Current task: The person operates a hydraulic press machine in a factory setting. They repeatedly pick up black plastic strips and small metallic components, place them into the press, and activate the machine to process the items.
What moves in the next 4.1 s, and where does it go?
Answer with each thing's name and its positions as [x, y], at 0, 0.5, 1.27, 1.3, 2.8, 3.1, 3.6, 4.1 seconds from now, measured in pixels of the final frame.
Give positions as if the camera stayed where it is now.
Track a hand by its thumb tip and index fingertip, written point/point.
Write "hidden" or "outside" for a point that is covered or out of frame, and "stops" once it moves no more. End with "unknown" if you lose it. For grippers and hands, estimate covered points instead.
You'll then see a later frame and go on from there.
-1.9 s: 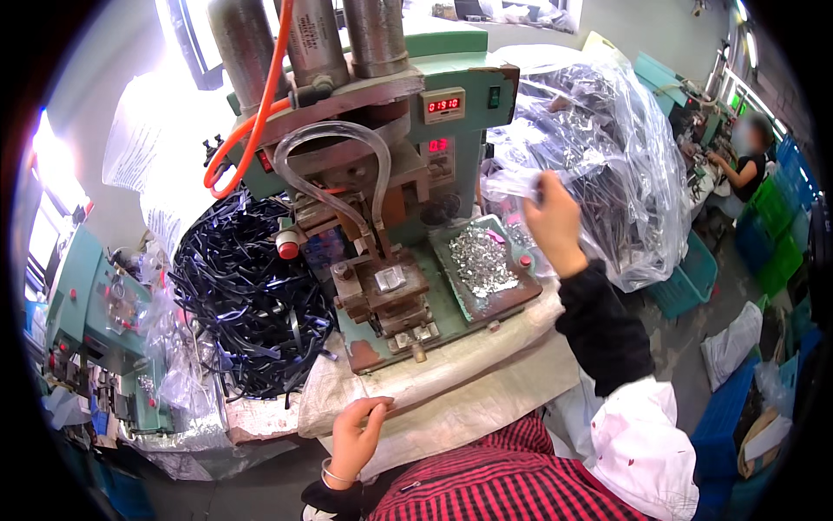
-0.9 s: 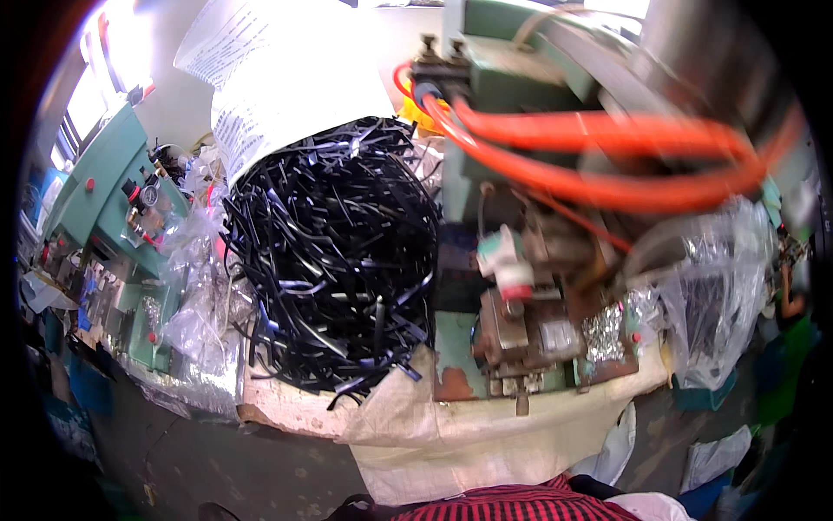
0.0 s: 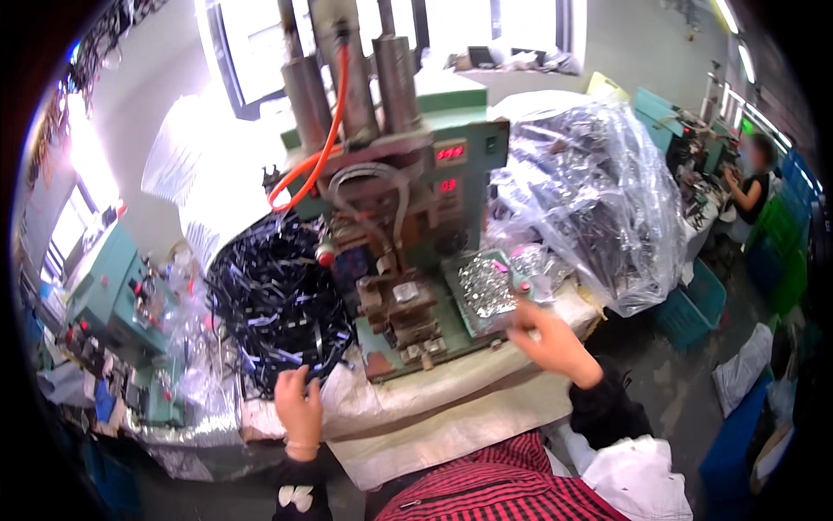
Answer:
black plastic strip: hidden [330, 342] [320, 362] [322, 361] [328, 269] [404, 317] [424, 319] [421, 318]
left hand: [314, 383]/[308, 372] [326, 358]/[323, 354] [322, 358]/[323, 349] [324, 355]/[327, 346] [329, 259]/[332, 258] [412, 340]/[410, 335] [433, 337]/[435, 324] [435, 333]/[432, 324]
right hand: [512, 338]/[507, 303] [478, 221]/[466, 163] [506, 306]/[511, 299] [505, 304]/[509, 299] [419, 291]/[423, 255] [434, 301]/[427, 260] [497, 296]/[497, 282] [480, 310]/[481, 302]

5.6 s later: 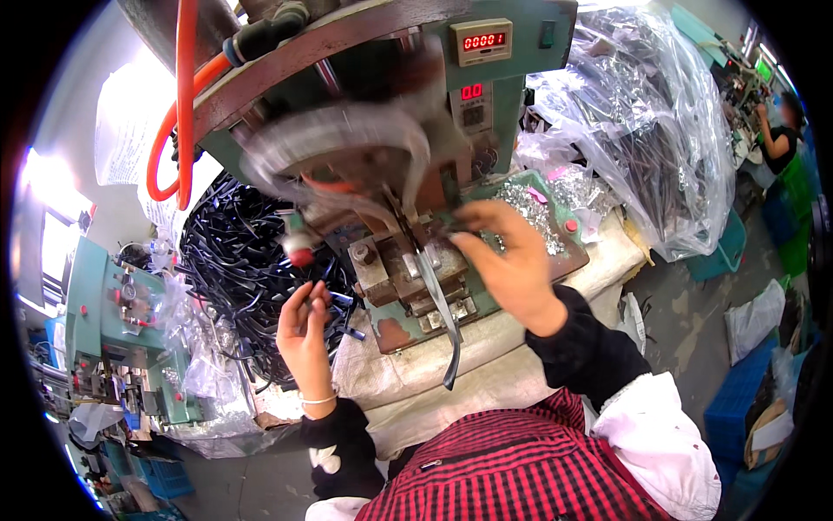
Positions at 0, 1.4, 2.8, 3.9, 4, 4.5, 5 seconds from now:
black plastic strip: [314, 294] [429, 297] [443, 301] [459, 393] stops
black plastic strip: hidden hidden [272, 313] [434, 290] [441, 307] stops
left hand: [306, 299]/[310, 281] [447, 313]/[452, 304] [271, 303]/[276, 297] [445, 332]/[445, 316] [426, 360]/[421, 346] [288, 298]/[289, 284] [295, 306]/[307, 299]
right hand: [460, 239]/[463, 212] [475, 253]/[471, 247] [431, 250]/[444, 203] [477, 233]/[482, 231] [477, 233]/[477, 229] [542, 237]/[540, 229] [436, 246]/[442, 214]

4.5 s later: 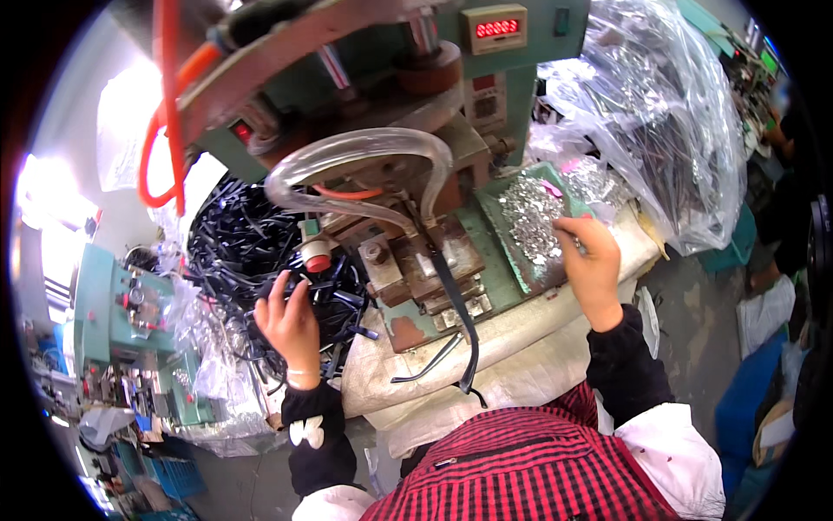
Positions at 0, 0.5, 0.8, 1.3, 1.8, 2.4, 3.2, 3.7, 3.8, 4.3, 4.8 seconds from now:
black plastic strip: [458, 306] [458, 306] [454, 305] [510, 371] stops
black plastic strip: hidden [320, 312] [279, 271] [271, 269] [443, 291] [453, 289] [463, 305] [463, 305] [463, 305] hidden hidden
black plastic strip: hidden hidden hidden hidden hidden hidden hidden [308, 335] [294, 325] [271, 302] [455, 291]
left hand: [300, 296]/[301, 282] [306, 305]/[319, 296] [291, 258]/[287, 247] [297, 253]/[286, 240] [455, 325]/[459, 320] [467, 310]/[471, 302] [293, 273]/[295, 264] [295, 330]/[293, 316] [291, 304]/[296, 304] [274, 281]/[285, 266] [474, 320]/[474, 308]
right hand: [561, 232]/[559, 224] [454, 242]/[459, 208] [443, 243]/[449, 203] [437, 246]/[449, 198] [488, 251]/[489, 193] [495, 243]/[499, 240] [503, 230]/[500, 217] [544, 257]/[542, 244] [513, 233]/[510, 223] [440, 251]/[454, 206] [543, 237]/[545, 218]

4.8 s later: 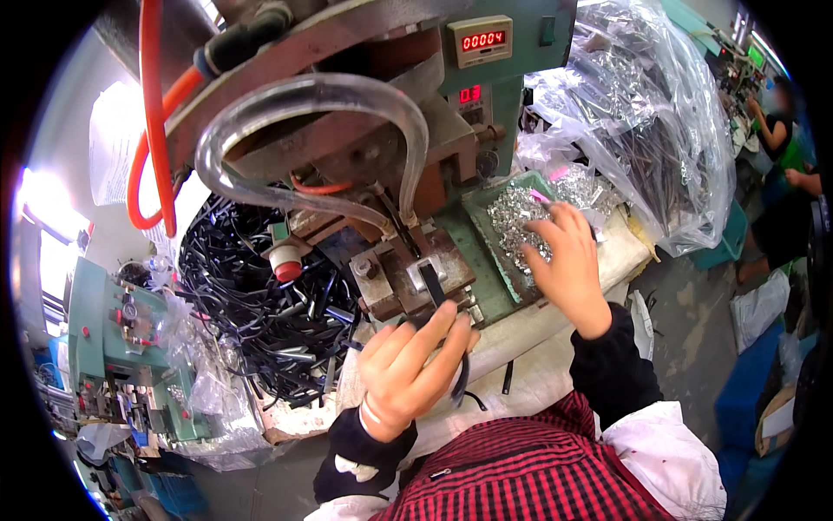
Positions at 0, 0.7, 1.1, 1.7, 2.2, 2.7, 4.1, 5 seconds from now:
black plastic strip: hidden hidden hidden [275, 318] [254, 307] [436, 301] [452, 313] hidden
black plastic strip: hidden hidden hidden hidden hidden hidden [272, 331] [399, 327]
left hand: [464, 332]/[463, 321] [440, 353]/[441, 339] [318, 269]/[303, 261] [286, 312]/[286, 314] [260, 290]/[264, 277] [453, 320]/[450, 314] [249, 318]/[258, 321] [401, 361]/[399, 350]
right hand: [530, 246]/[532, 226] [529, 226]/[533, 218] [517, 225]/[517, 215] [480, 254]/[478, 234] [421, 260]/[433, 212] [525, 235]/[531, 224] [578, 253]/[576, 242] [449, 288]/[447, 232]

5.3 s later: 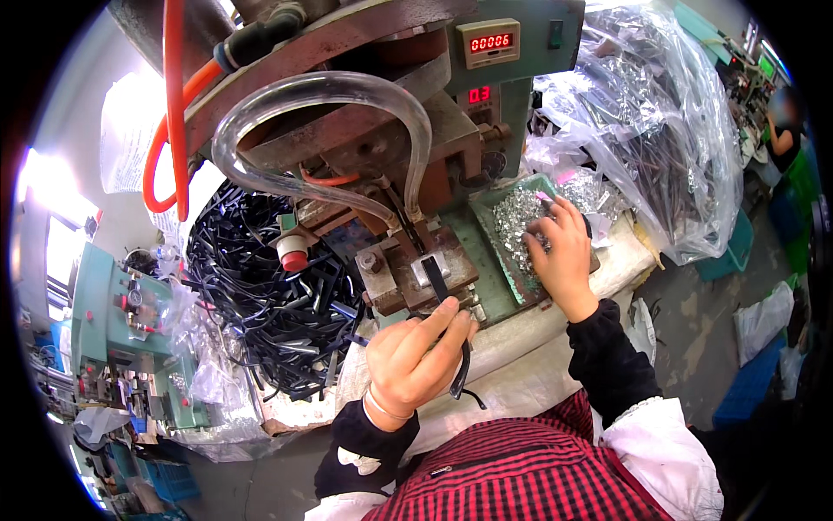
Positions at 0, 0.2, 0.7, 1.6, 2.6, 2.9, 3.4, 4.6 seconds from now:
black plastic strip: [445, 300] [444, 302] [454, 314] [454, 314] hidden hidden hidden hidden
black plastic strip: hidden hidden hidden [316, 304] [453, 302] [454, 310] stops
left hand: [462, 323]/[466, 315] [462, 325]/[464, 315] [302, 317]/[297, 311] [308, 301]/[314, 300] [459, 319]/[466, 313] [414, 342]/[423, 329] [337, 284]/[331, 286] [437, 324]/[450, 317]
right hand: [533, 234]/[539, 224] [537, 220]/[542, 216] [544, 229]/[545, 218] [449, 245]/[456, 211] [540, 224]/[545, 216] [540, 227]/[547, 220] [535, 237]/[536, 228] [490, 265]/[484, 222]

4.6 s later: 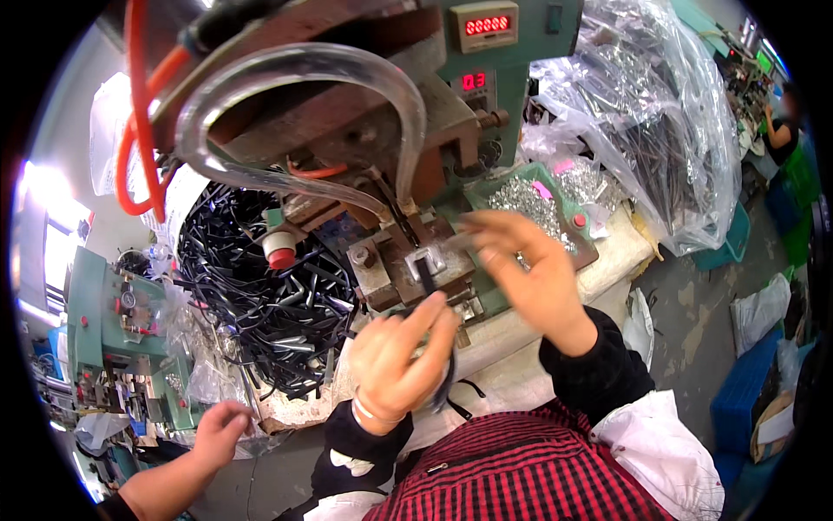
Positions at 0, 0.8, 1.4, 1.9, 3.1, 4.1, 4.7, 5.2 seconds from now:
black plastic strip: hidden hidden hidden [279, 299] [265, 361] [406, 312] [450, 298] [448, 307]
left hand: [427, 324]/[439, 318] [419, 372]/[427, 353] [485, 395]/[480, 392] [453, 382]/[464, 375] [450, 397]/[441, 388] [420, 336]/[417, 333] [461, 316]/[459, 312] [270, 353]/[265, 344]
right hand: [480, 260]/[471, 215] [541, 220]/[541, 209] [539, 226]/[539, 215] [433, 245]/[439, 208] [414, 259]/[426, 207] [514, 280]/[509, 238] [540, 216]/[546, 212] [528, 219]/[530, 213]

